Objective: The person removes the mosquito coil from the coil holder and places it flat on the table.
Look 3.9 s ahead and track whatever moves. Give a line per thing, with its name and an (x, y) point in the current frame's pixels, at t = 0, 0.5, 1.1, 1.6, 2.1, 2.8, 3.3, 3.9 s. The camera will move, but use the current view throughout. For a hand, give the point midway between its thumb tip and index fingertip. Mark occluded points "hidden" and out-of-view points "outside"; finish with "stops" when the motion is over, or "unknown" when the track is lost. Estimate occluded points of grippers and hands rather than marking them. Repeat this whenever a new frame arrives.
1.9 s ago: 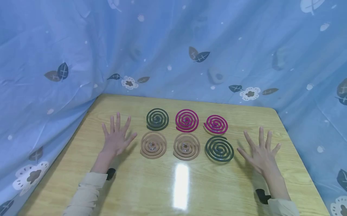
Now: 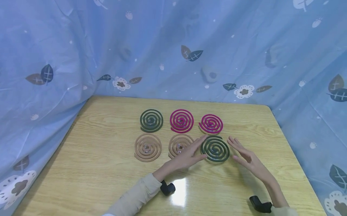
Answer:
dark green mosquito coil: (215, 149) (215, 149) (215, 149) (215, 149) (216, 149) (218, 149) (223, 153) (227, 154)
left hand: (209, 146) (208, 146) (205, 148) (206, 149) (207, 150) (209, 150) (215, 153) (218, 154)
right hand: (233, 150) (233, 150) (231, 149) (230, 151) (231, 152) (232, 152) (240, 157) (243, 157)

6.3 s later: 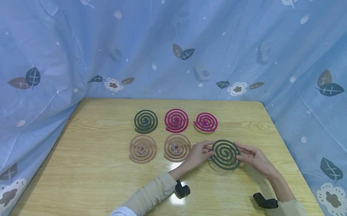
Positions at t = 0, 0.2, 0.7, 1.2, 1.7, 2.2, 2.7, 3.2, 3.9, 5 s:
dark green mosquito coil: (226, 154) (225, 152) (228, 151) (231, 149) (236, 151) (238, 154) (237, 153) (236, 153) (235, 154) (233, 154)
left hand: (216, 148) (216, 148) (218, 149) (221, 147) (227, 150) (227, 154) (227, 152) (226, 154) (224, 156) (226, 153)
right hand: (238, 150) (238, 150) (240, 152) (247, 152) (251, 153) (252, 155) (251, 155) (251, 154) (248, 154) (246, 154)

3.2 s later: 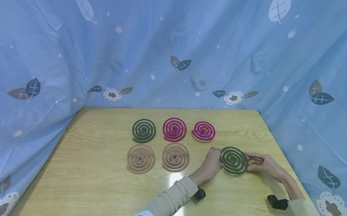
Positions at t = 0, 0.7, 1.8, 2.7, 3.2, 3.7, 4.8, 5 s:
left hand: (224, 161) (222, 163) (224, 160) (205, 132) (199, 126) (198, 126) (200, 126) (202, 127)
right hand: (248, 161) (246, 161) (244, 161) (234, 144) (222, 136) (217, 134) (219, 132) (221, 132)

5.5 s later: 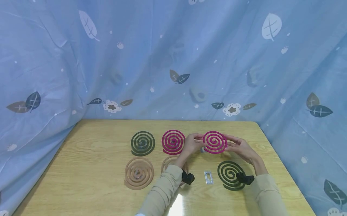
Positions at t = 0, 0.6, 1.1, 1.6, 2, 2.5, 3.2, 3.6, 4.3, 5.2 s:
magenta mosquito coil: (215, 142) (222, 143) (227, 145) (228, 148) (228, 148) (225, 146) stops
left hand: (206, 141) (214, 142) (219, 146) (220, 148) (220, 148) (218, 146) (216, 146) (216, 147) (216, 147) (224, 148)
right hand: (226, 143) (232, 145) (238, 147) (240, 150) (240, 150) (239, 148) (236, 147) (236, 147) (235, 147) (238, 146)

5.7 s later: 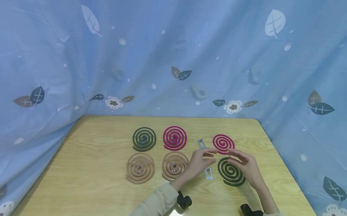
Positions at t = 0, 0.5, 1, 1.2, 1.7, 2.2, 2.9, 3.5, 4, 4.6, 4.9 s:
tan mosquito coil: (176, 167) (176, 167) (176, 167) (176, 167) (176, 167) (176, 167) (175, 167) (176, 166) (178, 167) (180, 170) (182, 171)
left hand: (218, 156) (207, 162) (174, 165) (168, 163) (167, 161) (167, 162) (166, 164) (167, 163) (167, 164) (169, 168) (172, 170)
right hand: (230, 156) (222, 167) (209, 173) (203, 173) (194, 169) (191, 168) (189, 166) (189, 166) (191, 167) (194, 172) (195, 174)

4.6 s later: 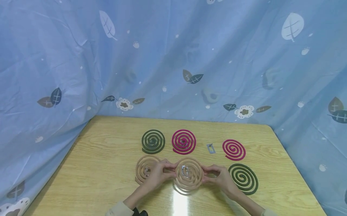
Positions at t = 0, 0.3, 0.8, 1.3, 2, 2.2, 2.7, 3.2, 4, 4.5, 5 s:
tan mosquito coil: (189, 174) (191, 176) (194, 179) (199, 183) (202, 185) (203, 184) (203, 181) stops
left hand: (179, 172) (181, 174) (184, 177) (188, 181) (192, 183) (192, 183) (192, 180) stops
right hand: (203, 177) (205, 179) (208, 182) (213, 187) (217, 189) (217, 188) (217, 184) stops

